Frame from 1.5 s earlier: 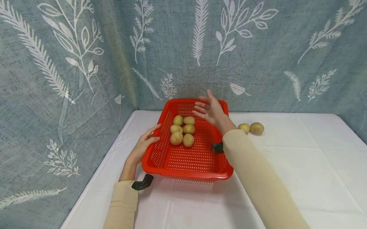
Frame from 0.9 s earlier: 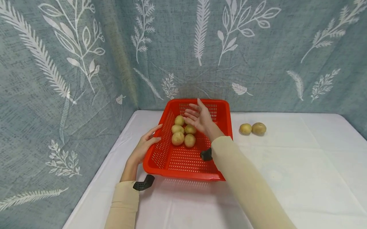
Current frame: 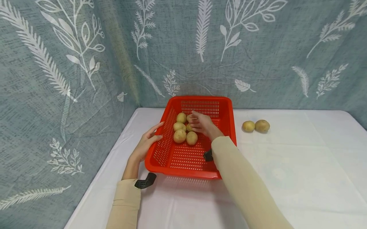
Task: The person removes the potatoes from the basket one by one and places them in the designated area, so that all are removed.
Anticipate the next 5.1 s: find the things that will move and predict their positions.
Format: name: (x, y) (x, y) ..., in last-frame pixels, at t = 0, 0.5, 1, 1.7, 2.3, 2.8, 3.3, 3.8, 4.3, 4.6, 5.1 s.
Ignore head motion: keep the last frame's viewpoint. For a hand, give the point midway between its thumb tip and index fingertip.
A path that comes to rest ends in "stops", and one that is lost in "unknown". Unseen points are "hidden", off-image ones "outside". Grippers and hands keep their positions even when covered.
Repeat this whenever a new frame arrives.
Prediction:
yellow potato: (192, 138) (192, 138) (192, 138) (189, 138) (188, 139) (194, 130) (199, 119) (210, 107) (226, 98) (235, 98) (251, 98)
right hand: (184, 114) (184, 123) (182, 132) (178, 137) (178, 136) (184, 127) (190, 116) (201, 104) (217, 95) (226, 94) (241, 95)

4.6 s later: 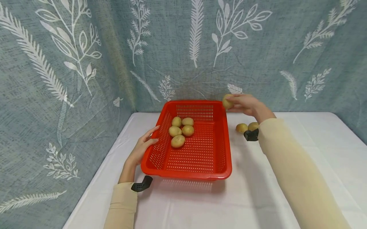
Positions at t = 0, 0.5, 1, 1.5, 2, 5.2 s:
yellow potato: (228, 101) (243, 101) (257, 104) (269, 111) (271, 123) (267, 128)
right hand: (219, 98) (233, 98) (247, 100) (258, 107) (258, 121) (279, 102)

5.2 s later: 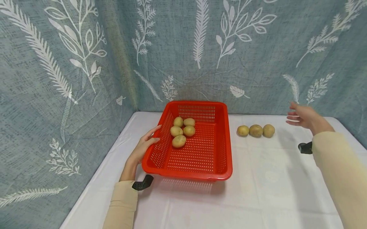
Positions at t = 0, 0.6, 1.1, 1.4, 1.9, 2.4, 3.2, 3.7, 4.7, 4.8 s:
right hand: (281, 105) (269, 99) (257, 94) (250, 93) (239, 91) (225, 90) (205, 95) (197, 102) (185, 107) (183, 107)

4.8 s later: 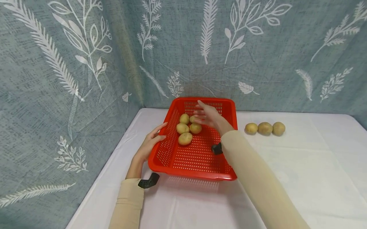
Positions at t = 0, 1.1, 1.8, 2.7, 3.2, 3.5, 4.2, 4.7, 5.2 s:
right hand: (189, 104) (187, 107) (190, 112) (186, 122) (183, 127) (184, 129) (184, 128) (187, 125) (188, 118)

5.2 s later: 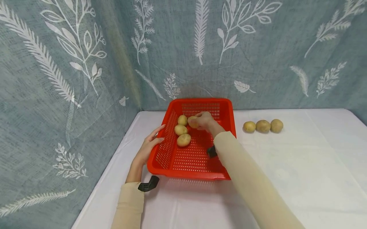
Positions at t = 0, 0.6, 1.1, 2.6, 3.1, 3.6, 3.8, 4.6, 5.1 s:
yellow potato: (194, 123) (198, 112) (211, 104) (268, 100) (283, 108) (291, 117) (290, 120) (288, 126) (288, 126)
right hand: (185, 119) (188, 108) (201, 100) (255, 95) (270, 103) (275, 112) (276, 116) (278, 121) (278, 122)

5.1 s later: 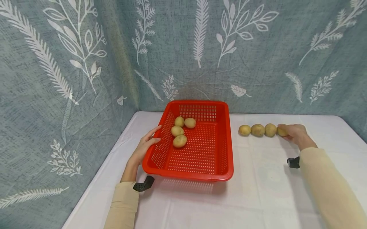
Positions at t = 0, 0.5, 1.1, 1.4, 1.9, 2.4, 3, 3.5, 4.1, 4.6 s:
right hand: (273, 127) (275, 126) (280, 125) (290, 123) (294, 113) (283, 103) (263, 93) (246, 90) (226, 91) (211, 93)

